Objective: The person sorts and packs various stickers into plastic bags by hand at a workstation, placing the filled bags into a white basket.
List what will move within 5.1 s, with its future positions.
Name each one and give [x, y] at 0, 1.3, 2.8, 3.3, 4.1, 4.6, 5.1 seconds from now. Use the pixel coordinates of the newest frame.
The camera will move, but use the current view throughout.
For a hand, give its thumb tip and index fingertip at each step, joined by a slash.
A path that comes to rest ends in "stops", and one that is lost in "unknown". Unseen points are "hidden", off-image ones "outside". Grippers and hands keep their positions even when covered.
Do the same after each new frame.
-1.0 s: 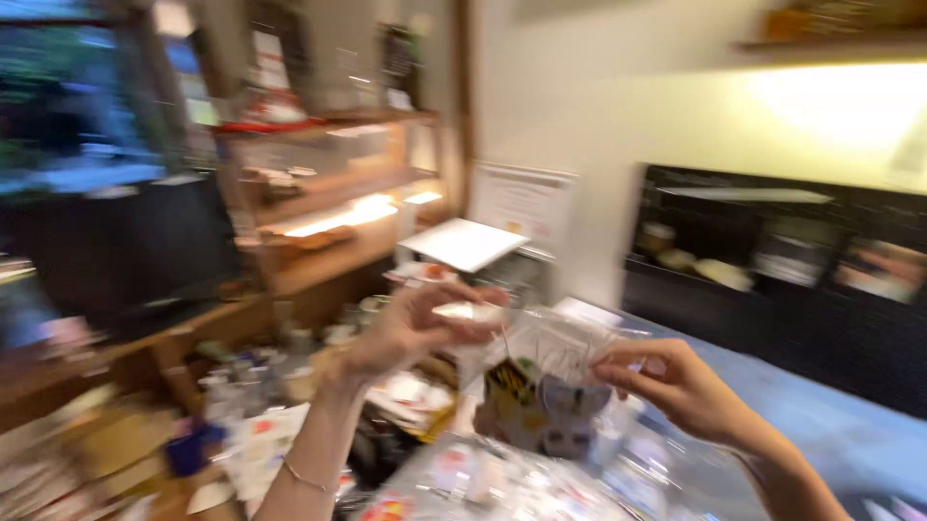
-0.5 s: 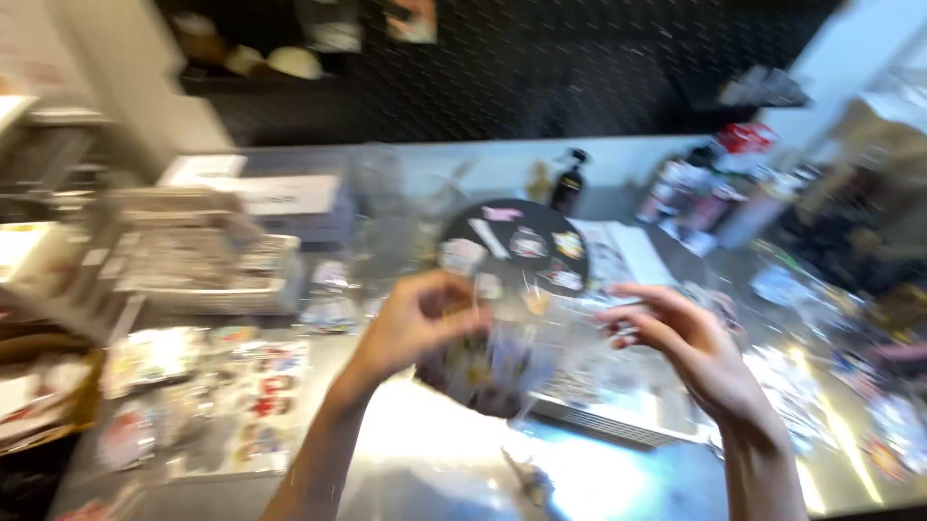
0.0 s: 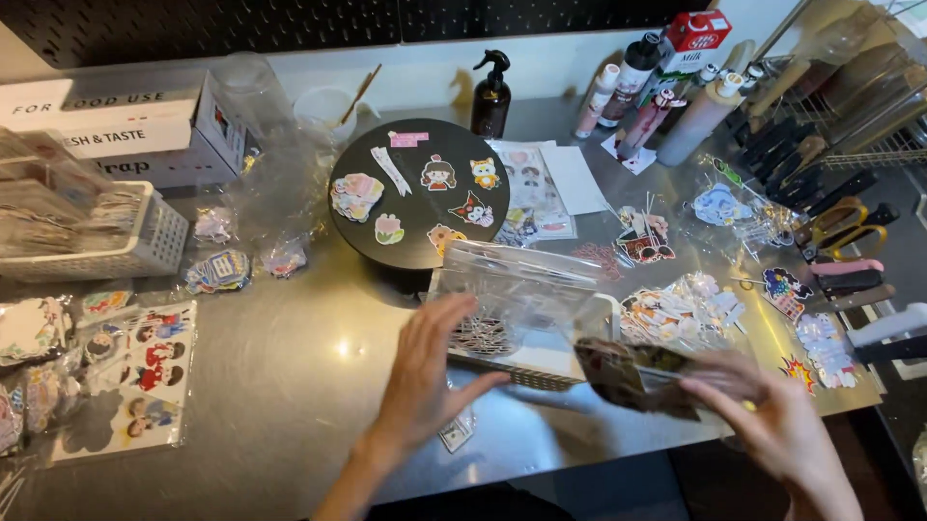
clear bag of dark and yellow stickers: [640, 376] [488, 325] hidden hidden hidden hidden hidden
small packet of banknote-style stickers: [458, 426] [458, 426] [603, 329] hidden hidden hidden hidden
white basket holding clear bags: [521, 330] [511, 324] [499, 328] stops
bag of orange and white sticker toppers: [669, 314] [669, 314] [669, 314] [669, 314] [669, 314] [669, 314] [678, 338]
left hand: [504, 384]/[475, 304] [451, 313]/[470, 314] [578, 369]/[561, 364] [574, 381]/[556, 351] [570, 348]/[559, 353] [675, 357]/[675, 345] [674, 356]/[649, 325]
right hand: [681, 392]/[674, 365] [462, 299]/[465, 299] [620, 345]/[635, 326] [587, 313]/[590, 302] [699, 315]/[748, 321] [754, 350]/[773, 354] [686, 377]/[708, 383]

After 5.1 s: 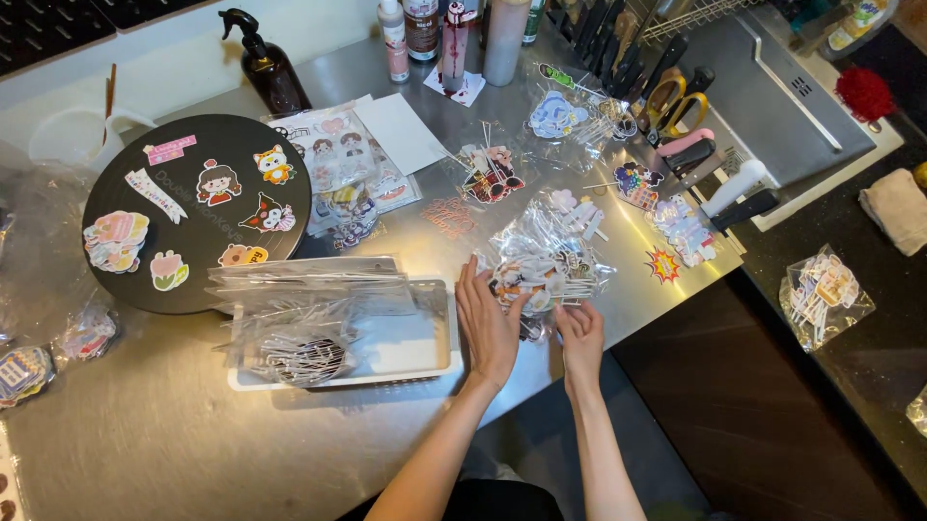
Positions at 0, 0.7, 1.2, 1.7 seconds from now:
bag of orange and white sticker toppers: [533, 275] [653, 338] [655, 350] [719, 315]
left hand: [528, 297]/[495, 274] [514, 295]/[471, 255] [615, 340]/[601, 302] [524, 265]/[477, 266]
right hand: [556, 308]/[584, 303] [678, 335]/[658, 318] [686, 343]/[652, 326] [731, 299]/[719, 261]

